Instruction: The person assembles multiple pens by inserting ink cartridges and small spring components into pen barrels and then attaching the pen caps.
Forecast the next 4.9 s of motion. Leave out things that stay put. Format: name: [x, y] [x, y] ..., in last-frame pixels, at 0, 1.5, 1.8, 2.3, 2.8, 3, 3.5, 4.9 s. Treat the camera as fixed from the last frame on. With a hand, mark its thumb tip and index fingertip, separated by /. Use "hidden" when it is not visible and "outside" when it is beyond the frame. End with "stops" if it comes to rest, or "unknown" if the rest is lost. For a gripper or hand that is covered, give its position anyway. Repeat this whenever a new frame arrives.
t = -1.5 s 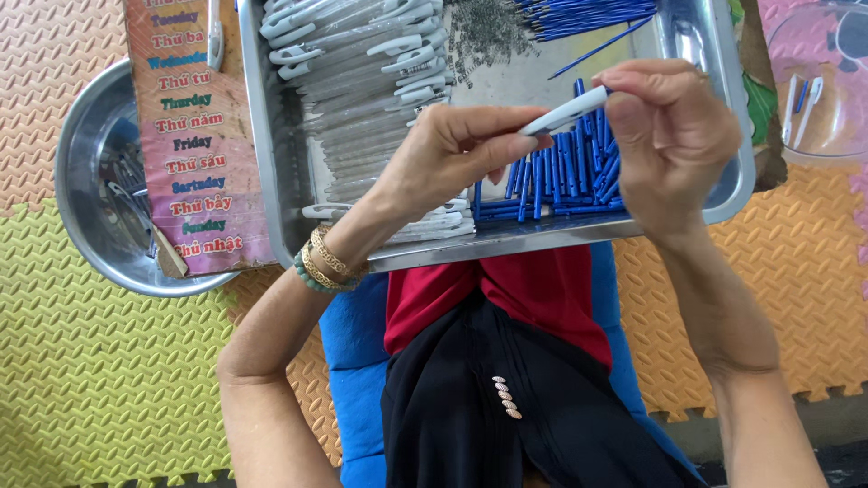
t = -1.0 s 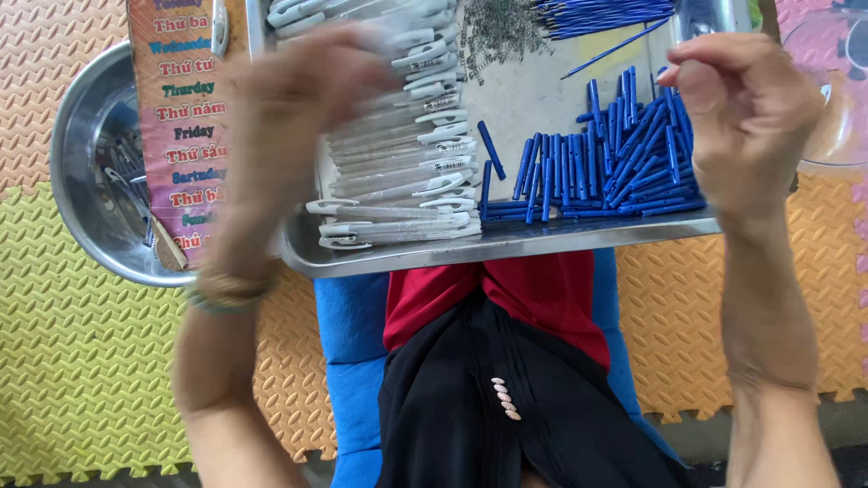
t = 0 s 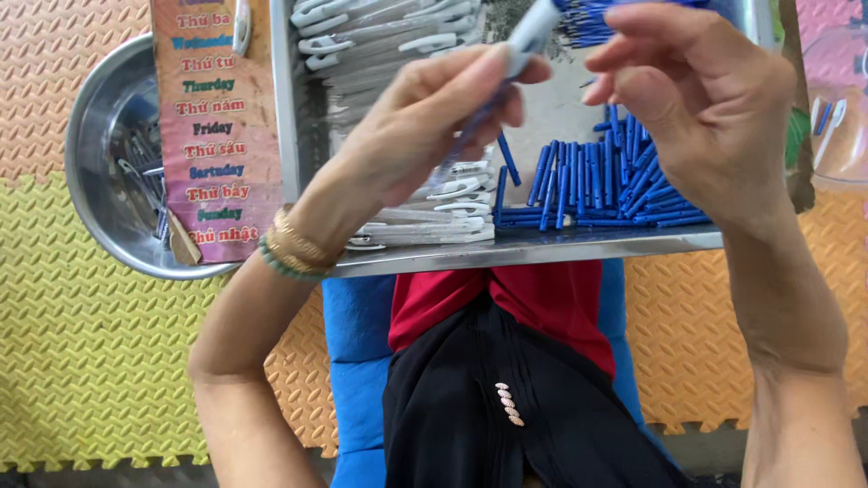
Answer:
clear pen with white clip and blue plunger: [499, 79] [586, 91] [584, 94] [585, 87] [591, 90] [596, 81] [607, 98] [599, 119]
left hand: [496, 62]/[548, 79] [584, 116]/[598, 80] [578, 121]/[592, 72] [575, 120]/[586, 65] [579, 119]/[597, 74] [581, 114]/[595, 63] [606, 123]/[623, 106] [604, 151]/[633, 137]
right hand: [626, 76]/[615, 18] [571, 89]/[598, 56] [567, 91]/[588, 68] [571, 85]/[591, 58] [578, 88]/[596, 70] [578, 82]/[600, 62] [652, 55]/[641, 43] [671, 82]/[671, 80]

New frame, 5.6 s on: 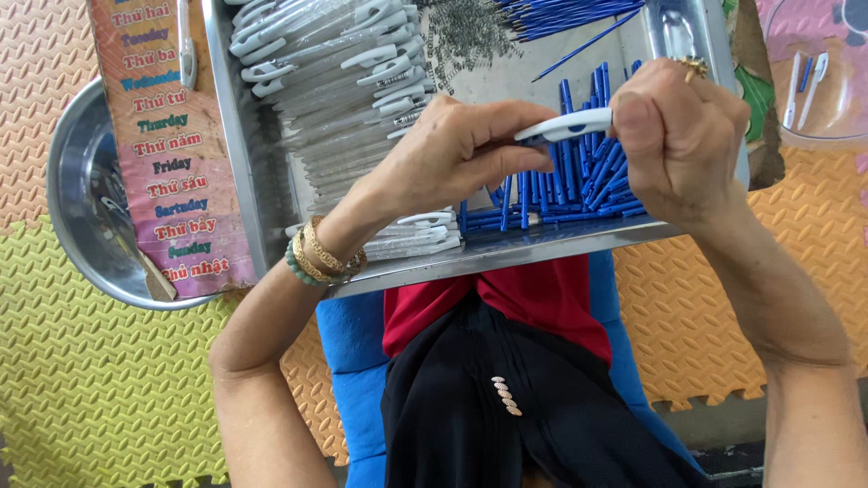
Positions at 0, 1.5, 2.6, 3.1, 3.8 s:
clear pen with white clip and blue plunger: [540, 133] [549, 114] [527, 117] [521, 109] [520, 119]
left hand: [545, 164]/[565, 128] [546, 148]/[574, 126] [535, 144]/[554, 104] [530, 135]/[550, 101] [537, 139]/[549, 119]
right hand: [632, 98]/[626, 127] [643, 42]/[635, 48] [629, 58]/[654, 92] [659, 55]/[646, 38] [607, 81]/[612, 93]

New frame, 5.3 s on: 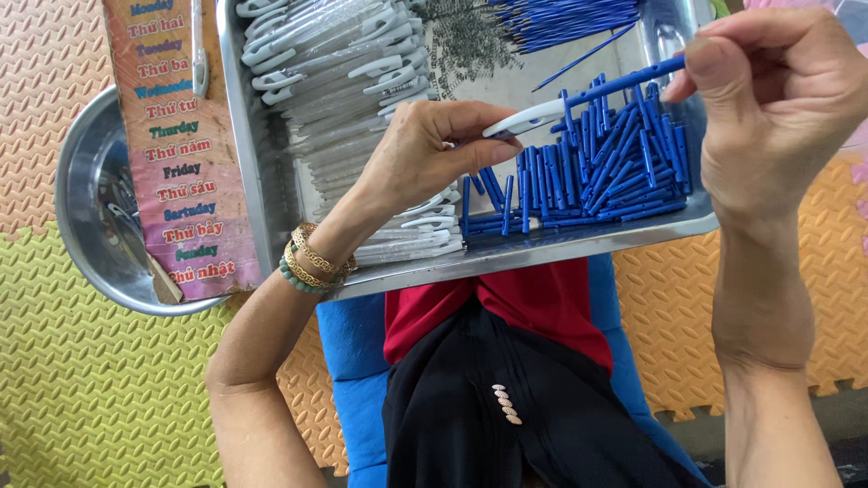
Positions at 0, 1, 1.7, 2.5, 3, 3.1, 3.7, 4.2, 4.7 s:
clear pen with white clip and blue plunger: [507, 127] [500, 131] [496, 131] [497, 134] [499, 127] [491, 126] [488, 129] stops
left hand: [513, 150]/[529, 128] [505, 153]/[523, 126] [503, 148]/[519, 122] [506, 151]/[522, 125] [506, 147]/[520, 125] [500, 146]/[512, 125] [494, 153]/[505, 133] [497, 159]/[509, 143] [497, 157]/[510, 136]
right hand: [695, 35]/[715, 42] [654, 62]/[648, 49] [606, 71]/[626, 76] [592, 78]/[612, 97] [605, 53]/[629, 67] [670, 29]/[678, 45] [636, 40]/[665, 56] [618, 38]/[651, 55] [632, 44]/[663, 51]

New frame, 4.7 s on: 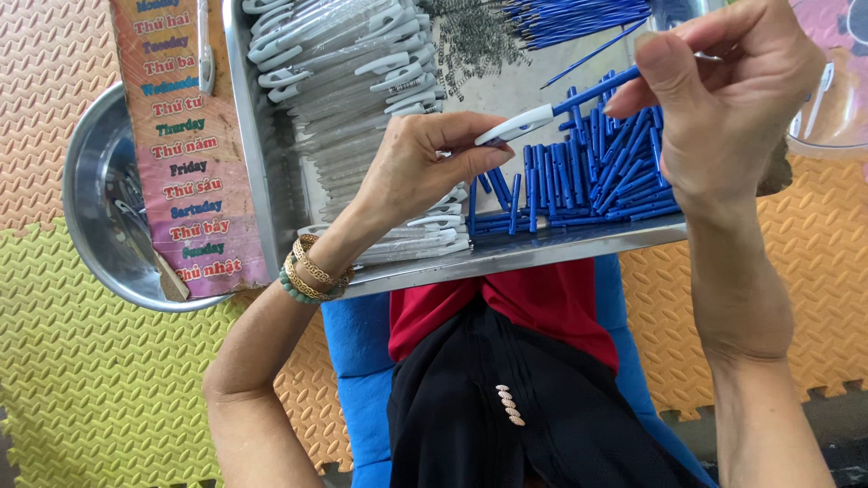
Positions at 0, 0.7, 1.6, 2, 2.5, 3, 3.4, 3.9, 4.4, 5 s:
clear pen with white clip and blue plunger: [498, 133] [504, 161] [509, 167] [513, 157] [509, 157] [504, 166] [488, 168] [484, 161] [480, 162] [476, 165]
left hand: [505, 155]/[519, 134] [511, 183]/[525, 155] [517, 187]/[531, 154] [523, 184]/[536, 151] [520, 180]/[534, 150] [513, 183]/[527, 155] [501, 192]/[513, 167] [491, 181]/[505, 154] [489, 183]/[500, 158] [484, 188]/[494, 163]
right hand: [646, 40]/[677, 47] [629, 98]/[638, 100] [585, 136]/[602, 137] [585, 149]/[584, 122] [586, 119]/[583, 118] [576, 132]/[575, 134] [593, 111]/[604, 108] [675, 83]/[679, 79] [638, 93]/[648, 97] [618, 101]/[618, 95]

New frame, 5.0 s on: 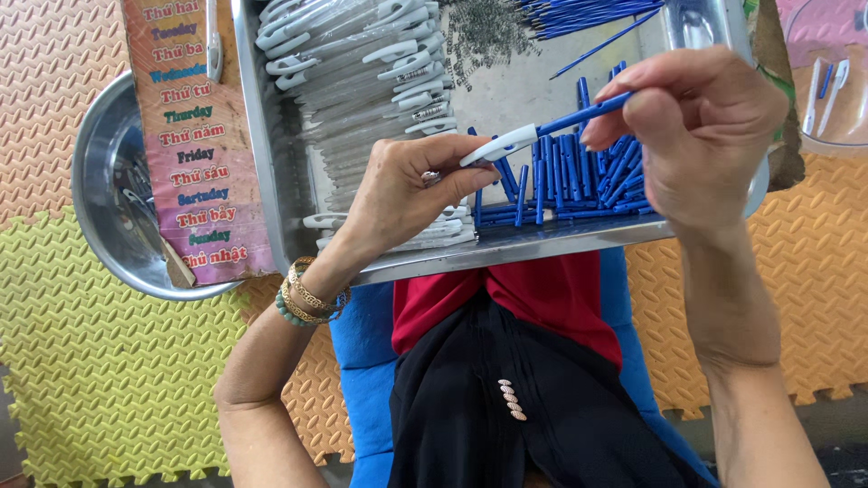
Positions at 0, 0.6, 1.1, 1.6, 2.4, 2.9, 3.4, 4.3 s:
clear pen with white clip and blue plunger: [483, 153] [485, 156] [493, 159] [490, 157] [492, 159] [498, 159] [507, 168] [496, 163]
left hand: [490, 176]/[500, 152] [493, 178]/[504, 156] [498, 179]/[509, 150] [496, 174]/[509, 146] [500, 177]/[512, 147] [506, 176]/[517, 149] [510, 185]/[525, 155] [504, 185]/[516, 153]
right hand: [628, 88]/[628, 83] [611, 94]/[619, 97] [597, 111]/[607, 110] [591, 116]/[610, 120] [570, 120]/[599, 112] [570, 133]/[567, 136] [586, 129]/[589, 138] [599, 124]/[597, 119]

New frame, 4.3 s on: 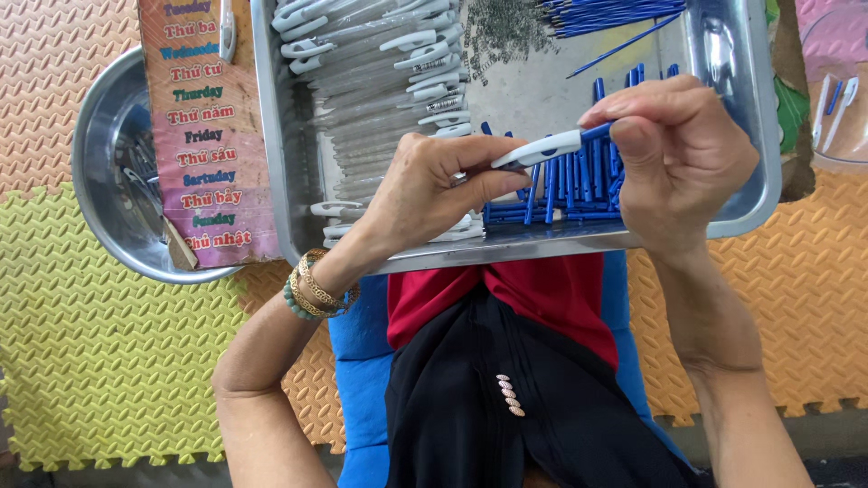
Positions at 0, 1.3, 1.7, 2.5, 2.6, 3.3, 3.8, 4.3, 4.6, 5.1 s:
clear pen with white clip and blue plunger: [515, 157] [506, 154] [508, 150] [352, 102] [392, 84] [94, 92] [145, 172] hidden hidden hidden
thin blue ink cartridge: [623, 46] [623, 46] [623, 46] [623, 46] [623, 46] [623, 46] [620, 43] [634, 47] [645, 69] [658, 70]
left hand: [522, 179]/[536, 149] [511, 167]/[527, 144] [502, 149]/[525, 160] [348, 103]/[386, 92] [384, 90]/[415, 83] [76, 67]/[123, 68] [140, 156]/[152, 163] outside [513, 46]/[515, 41] [504, 44]/[503, 39]
right hand: [625, 121]/[621, 117] [579, 114]/[585, 133] [545, 167]/[554, 112] [625, 49]/[630, 17] [592, 64]/[595, 23] [616, 41]/[620, 2] [632, 66]/[621, 35] [630, 59]/[634, 40] [638, 88]/[633, 74] [636, 84]/[636, 73]

